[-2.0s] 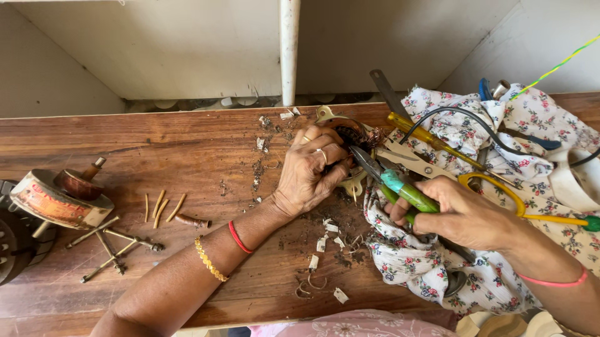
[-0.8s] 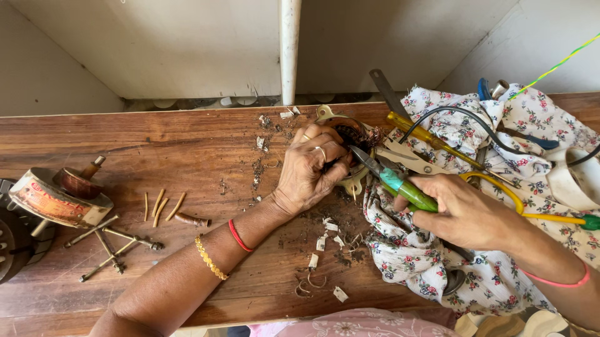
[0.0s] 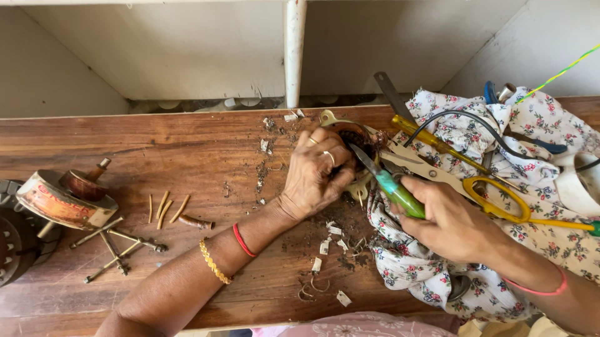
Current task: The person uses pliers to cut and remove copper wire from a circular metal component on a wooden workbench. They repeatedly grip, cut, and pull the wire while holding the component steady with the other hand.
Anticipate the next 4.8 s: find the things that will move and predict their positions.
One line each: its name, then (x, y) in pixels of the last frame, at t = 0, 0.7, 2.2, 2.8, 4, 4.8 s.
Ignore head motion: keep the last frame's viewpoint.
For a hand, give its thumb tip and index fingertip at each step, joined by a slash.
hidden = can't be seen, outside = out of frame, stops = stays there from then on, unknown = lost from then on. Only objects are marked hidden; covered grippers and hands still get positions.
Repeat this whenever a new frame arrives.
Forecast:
green-handled cutting pliers: (388, 183) (426, 166) (431, 203) stops
left hand: (348, 169)/(344, 165) (345, 162)/(341, 160) (334, 156)/(332, 160) (343, 171)/(341, 156) (340, 166)/(340, 159) (339, 169)/(339, 163)
right hand: (405, 225)/(405, 215) (446, 211)/(449, 204) (364, 146)/(366, 145) (364, 167)/(355, 144) (361, 168)/(357, 158) (352, 162)/(355, 154)

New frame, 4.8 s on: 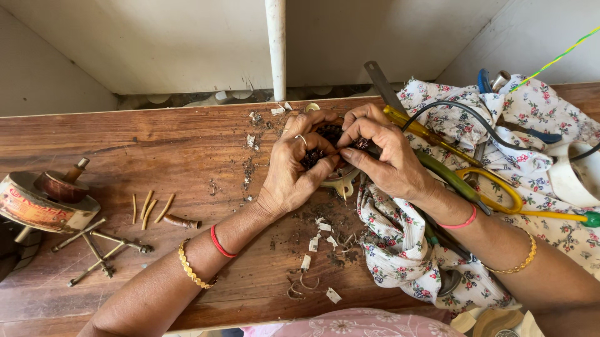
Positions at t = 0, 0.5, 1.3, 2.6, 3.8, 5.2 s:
green-handled cutting pliers: (431, 173) (431, 173) (431, 173) (389, 187) (387, 181) (378, 180)
right hand: (345, 155)/(347, 148) (345, 154)/(347, 147) (346, 155)/(345, 136) (423, 233)/(420, 227) (410, 223)/(405, 220) (377, 214)/(393, 215)

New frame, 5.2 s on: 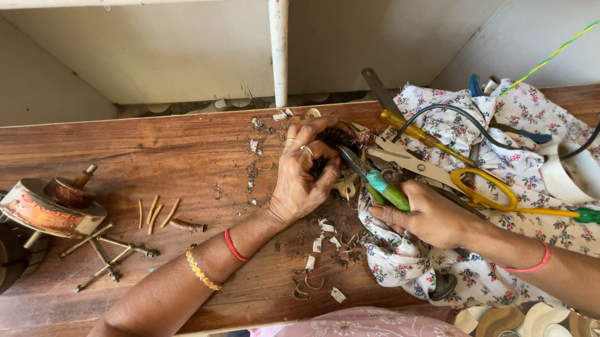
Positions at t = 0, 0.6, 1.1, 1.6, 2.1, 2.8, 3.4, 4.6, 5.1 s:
green-handled cutting pliers: (377, 183) (414, 174) (437, 168) stops
left hand: (333, 165)/(330, 159) (331, 163)/(333, 155) (333, 160)/(332, 156) (326, 154)/(322, 154) (328, 152)/(318, 153) (331, 165)/(331, 159) (332, 155)/(332, 155) (335, 163)/(334, 156) (336, 167)/(331, 160)
right hand: (377, 216)/(393, 218) (416, 206)/(438, 149) (341, 166)/(343, 151) (348, 153)/(351, 150) (356, 149)/(354, 144) (352, 148)/(353, 148) (348, 158)/(352, 147) (346, 156)/(348, 147) (345, 155)/(345, 146)

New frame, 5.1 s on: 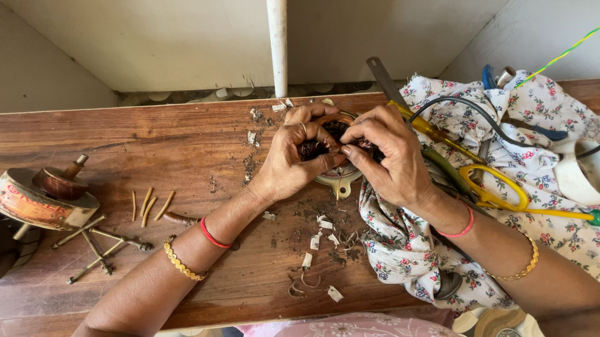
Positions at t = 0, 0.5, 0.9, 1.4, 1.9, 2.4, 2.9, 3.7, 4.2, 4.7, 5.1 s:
green-handled cutting pliers: (437, 168) (437, 168) (411, 160) (446, 178) (382, 185) (378, 185) (377, 175) (379, 175) (372, 179) (380, 178) (421, 159)
left hand: (338, 161)/(332, 154) (336, 146)/(333, 145) (336, 146)/(333, 143) (335, 144)/(330, 144) (336, 146)/(331, 147) (337, 147)/(333, 146) (333, 142)/(330, 142) (332, 139)/(332, 129) (328, 140)/(324, 142) (325, 141)/(317, 144) (327, 146)/(322, 144)
right hand: (348, 149)/(347, 139) (348, 147)/(343, 139) (403, 192)/(429, 159) (457, 223)/(448, 215) (403, 222)/(377, 210) (387, 218)/(386, 216) (376, 208)/(375, 185) (378, 200)/(378, 206) (369, 212)/(368, 206) (382, 207)/(383, 209) (413, 175)/(443, 149)

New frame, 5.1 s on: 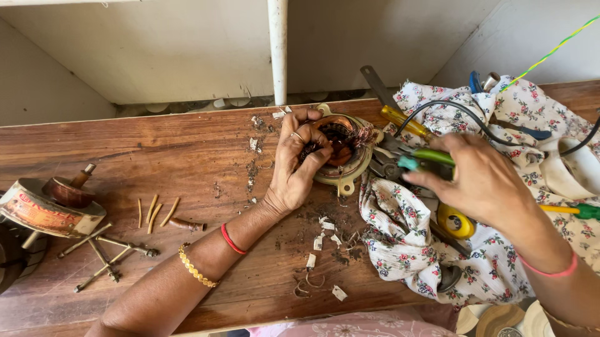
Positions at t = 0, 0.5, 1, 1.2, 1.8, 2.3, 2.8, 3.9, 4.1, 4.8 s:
green-handled cutting pliers: (416, 161) (436, 155) stops
left hand: (325, 151)/(321, 150) (327, 143)/(325, 147) (324, 147)/(320, 151) (320, 144)/(316, 149) (326, 168)/(330, 156) (333, 151)/(329, 145) (332, 168)/(335, 155) (334, 155)/(337, 146) stops
right hand: (409, 177)/(436, 152) (342, 151)/(345, 145) (356, 134)/(357, 145) (374, 108)/(366, 116) (350, 165)/(345, 141) (347, 160)/(344, 145) (347, 158)/(348, 151) (347, 163)/(348, 155) (344, 158)/(349, 152) (352, 158)/(346, 139)

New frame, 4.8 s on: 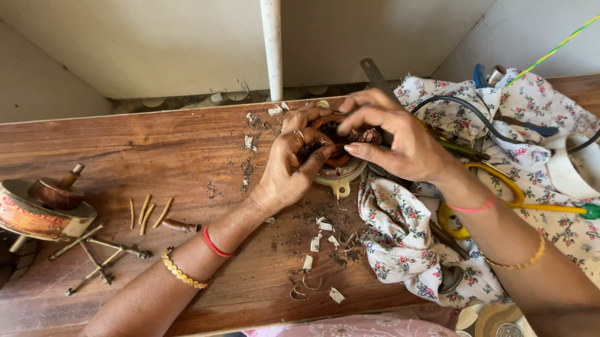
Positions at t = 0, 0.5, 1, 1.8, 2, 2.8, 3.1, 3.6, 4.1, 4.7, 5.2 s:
green-handled cutting pliers: (444, 153) (413, 156) (414, 184) (375, 193) (374, 192) (371, 191) (373, 183) (375, 180) (377, 179) (386, 178) (396, 186)
right hand: (351, 155)/(345, 136) (418, 188)/(433, 157) (438, 230)/(408, 204) (397, 233)/(373, 209) (396, 229)/(371, 206) (378, 217)/(379, 207) (370, 220)/(366, 214) (371, 216)/(378, 217) (382, 209)/(382, 213) (401, 218)/(388, 197) (414, 232)/(388, 216)

